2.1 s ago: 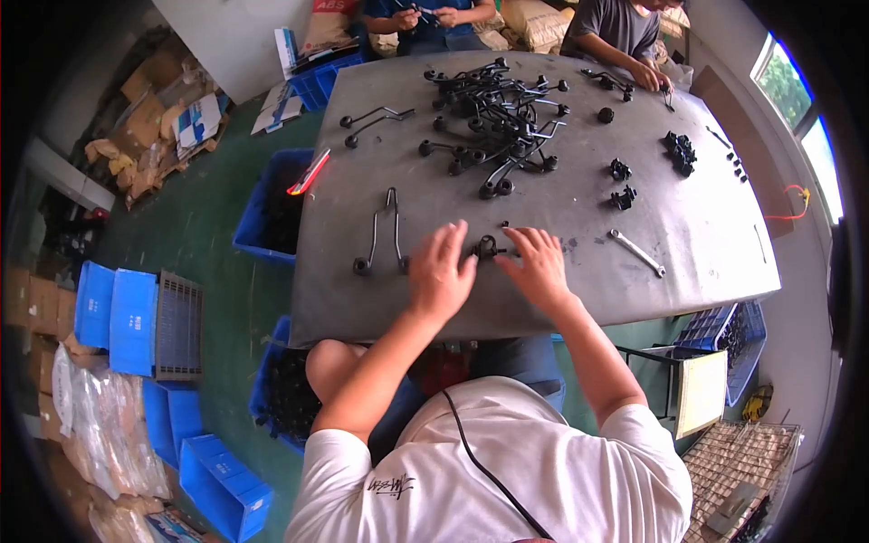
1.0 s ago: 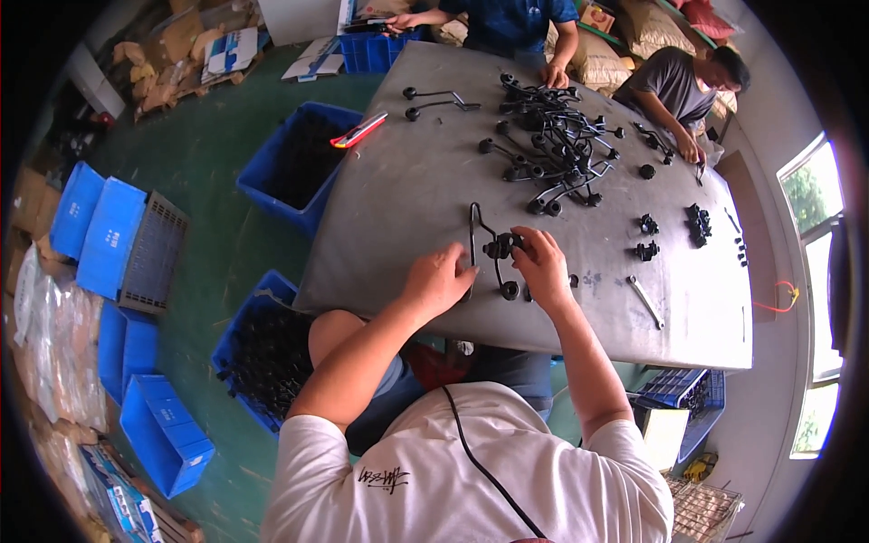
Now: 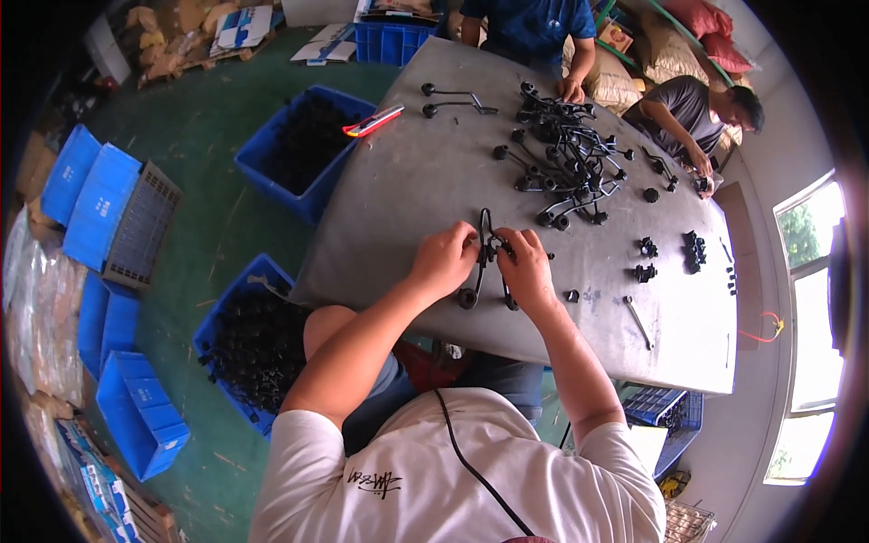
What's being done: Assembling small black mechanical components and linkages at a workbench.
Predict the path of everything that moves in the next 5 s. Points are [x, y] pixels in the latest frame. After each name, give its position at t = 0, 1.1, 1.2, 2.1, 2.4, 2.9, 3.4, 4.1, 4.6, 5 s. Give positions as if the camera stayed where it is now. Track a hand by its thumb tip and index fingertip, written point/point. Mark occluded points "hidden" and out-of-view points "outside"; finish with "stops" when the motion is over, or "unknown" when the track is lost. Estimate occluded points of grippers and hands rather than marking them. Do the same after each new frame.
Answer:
small black clamp plate: hidden hidden hidden hidden [535, 298] [529, 265] [513, 256] [530, 264] [518, 261] [499, 254]
left hand: [477, 244]/[469, 236] [476, 261]/[470, 239] [477, 261]/[473, 238] [483, 267]/[490, 237] stops
right hand: [503, 253]/[499, 232] [497, 251]/[494, 234] [497, 251]/[494, 233] [529, 302]/[542, 290] [533, 303]/[548, 293] [532, 258]/[536, 258] [515, 255]/[513, 248] [527, 271]/[536, 261] [524, 262]/[527, 253] [503, 252]/[503, 247]

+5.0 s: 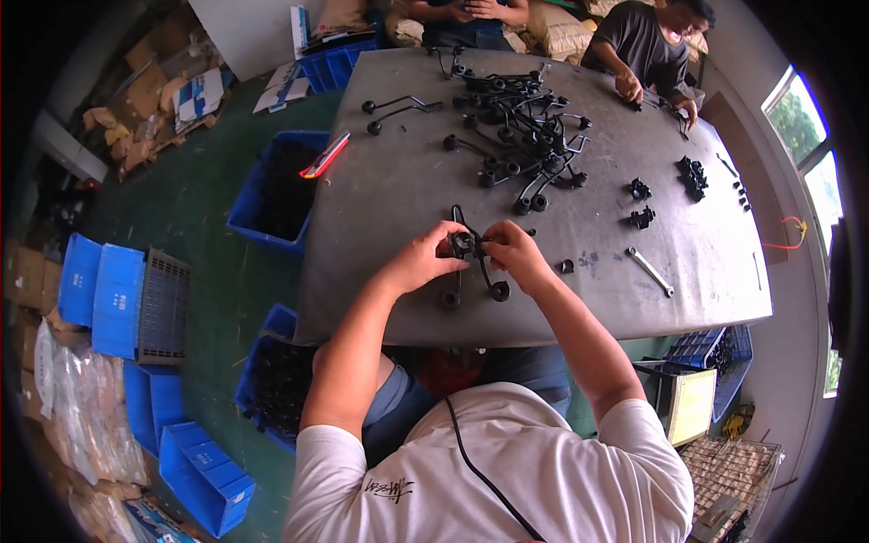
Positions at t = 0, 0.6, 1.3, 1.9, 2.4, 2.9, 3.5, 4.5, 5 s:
black bent wire linkage with two round ends: [468, 259] [473, 256] [463, 253] [480, 261] [483, 261] [483, 263] [485, 266] stops
small black cap washer: [565, 266] [565, 266] [542, 266] [495, 246] [487, 248] hidden hidden hidden hidden
small black nut: [531, 232] [531, 232] [531, 232] [531, 232] [531, 232] [495, 251] stops
left hand: [465, 266]/[463, 233] [458, 261]/[459, 227] [447, 248]/[430, 245] [464, 252]/[452, 259] [467, 253]/[456, 259] stops
right hand: [484, 243]/[484, 238] [488, 234]/[496, 219] [546, 261]/[544, 258] [495, 258]/[502, 240] [538, 239]/[544, 225] [496, 258]/[497, 248] [495, 262]/[499, 249] [504, 251]/[503, 269] [500, 252]/[502, 276]

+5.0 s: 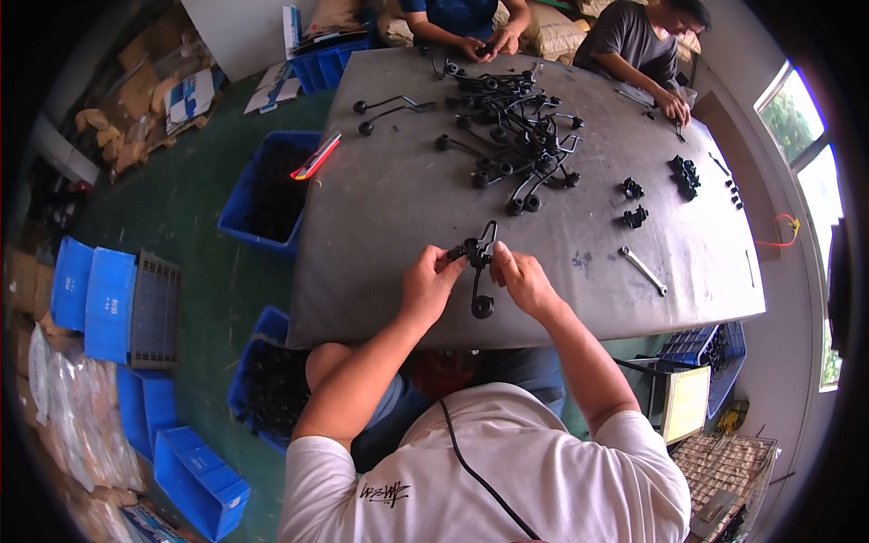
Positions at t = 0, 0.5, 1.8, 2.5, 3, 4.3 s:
black bent wire linkage with two round ends: [479, 270] [478, 272] [478, 261] [482, 262] [479, 263] [255, 340]
black clamp with bolt: [471, 252] [471, 255] [469, 247] [471, 249] [470, 249] [231, 339]
silver wrench: [644, 270] [644, 270] [551, 277] [522, 281] [520, 222] [570, 231]
left hand: [462, 259]/[450, 262] [462, 263]/[450, 265] [463, 265]/[444, 242] [465, 269]/[450, 244] [463, 269]/[452, 245] [239, 349]/[219, 349]
right hand: [493, 252]/[496, 277] [481, 260]/[493, 262] [530, 272]/[527, 269] [504, 273]/[507, 264] [511, 224]/[506, 235] [562, 229]/[568, 244]

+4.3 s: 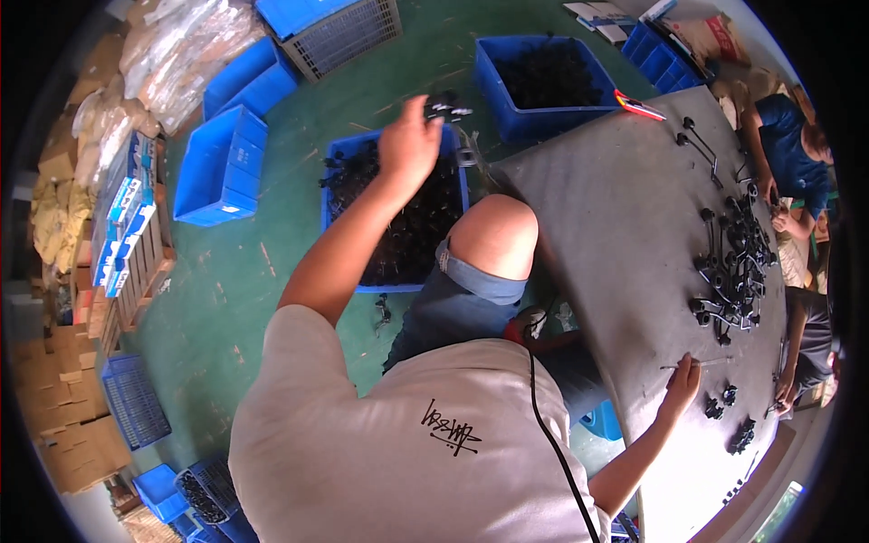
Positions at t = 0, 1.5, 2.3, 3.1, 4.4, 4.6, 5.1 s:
silver wrench: [695, 364] [679, 432] stops
black bent wire linkage with two round ends: hidden [717, 337] [640, 248] [642, 224] stops
black clamp with bolt: [713, 409] [713, 409] [704, 369] [644, 333] [652, 317] stops
left hand: [439, 121]/[423, 100] [644, 267]/[660, 242] [615, 242]/[644, 233] [625, 322]/[652, 317] [632, 310]/[662, 300] stops
right hand: [689, 356]/[679, 367] [693, 343]/[707, 340] [693, 369]/[704, 371] [627, 335]/[644, 324] [646, 330]/[652, 326] [638, 328]/[642, 325] [647, 337]/[657, 330]

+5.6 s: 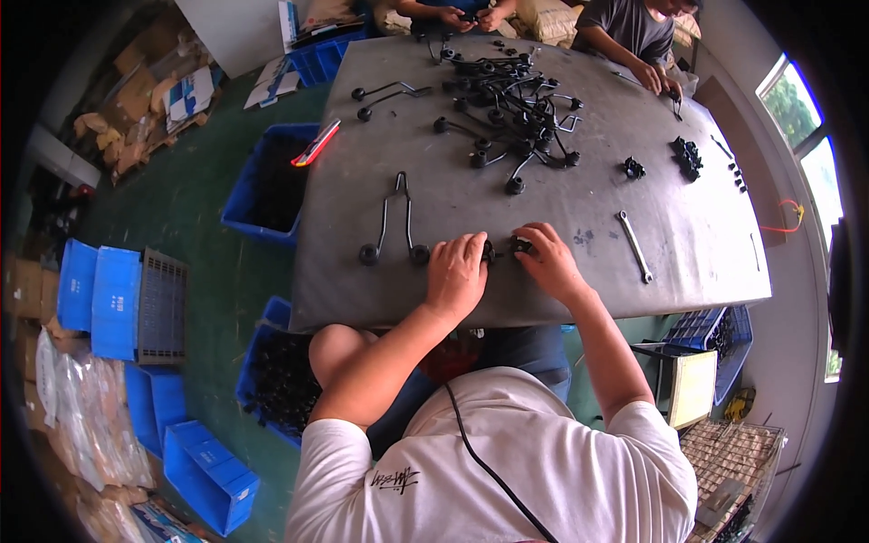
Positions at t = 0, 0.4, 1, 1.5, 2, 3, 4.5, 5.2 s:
black bent wire linkage with two round ends: [396, 220] [400, 219] [476, 246] [476, 250] [476, 252] [473, 251] [501, 244] [481, 234]
black clamp with bolt: [487, 251] [483, 249] [484, 233] [471, 241] [473, 238] [468, 238] hidden [474, 218]
small black clamp plate: [521, 246] [529, 236] hidden hidden hidden [541, 225] hidden hidden
left hand: [481, 263]/[484, 232] [389, 227]/[375, 206] [469, 263]/[456, 237] [463, 255]/[457, 236] [465, 253]/[458, 234] [472, 255]/[471, 224] [490, 236]/[488, 223] [469, 231]/[453, 217]
right hand: [519, 257]/[517, 234] [486, 259]/[488, 231] [503, 239]/[498, 215] [491, 242]/[483, 218] [489, 244]/[483, 220] [533, 232]/[533, 220] [501, 224]/[509, 217] [486, 210]/[478, 217]

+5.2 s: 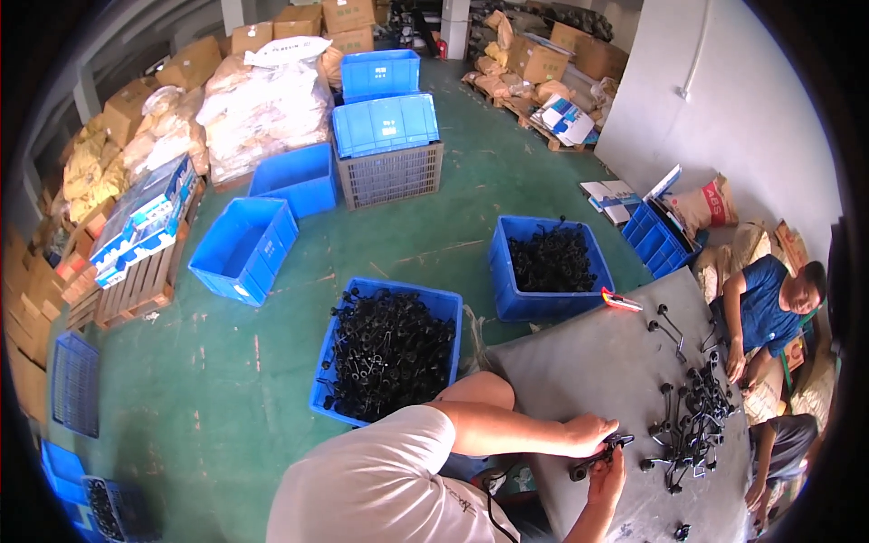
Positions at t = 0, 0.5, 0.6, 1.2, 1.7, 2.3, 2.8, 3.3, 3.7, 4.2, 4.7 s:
black bent wire linkage with two round ends: [602, 455] [605, 437] [606, 436] [605, 443] [602, 449] [607, 442] [603, 450] [600, 450] [601, 440] [610, 443] [608, 438]
black clamp with bolt: [611, 444] [612, 421] [614, 419] [613, 428] [611, 433] [615, 427] [611, 436] [607, 436] [608, 427] [615, 427] [613, 422]
small black cap washer: [602, 487] [602, 487] [602, 487] [592, 482] [613, 446] [611, 438] hidden hidden hidden hidden hidden
small black nut: [607, 478] [607, 478] [607, 478] [607, 478] [607, 478] [607, 478] [616, 452] hidden hidden hidden hidden
left hand: [600, 445]/[606, 429] [604, 421]/[594, 412] [608, 422]/[597, 416] [606, 427]/[595, 423] [605, 433]/[594, 432] [609, 426]/[596, 424] [604, 435]/[592, 431] [601, 436]/[589, 430] [602, 426]/[588, 421] [608, 426]/[598, 418] [607, 425]/[600, 415]
right hand: [620, 448]/[612, 446] [612, 507]/[621, 507] [611, 509]/[621, 509] [592, 484]/[602, 478] [613, 449]/[623, 444] [607, 485]/[622, 482] [612, 456]/[618, 453] [616, 449]/[616, 454] [617, 444]/[608, 449] [627, 433]/[625, 444] [624, 432]/[620, 442]

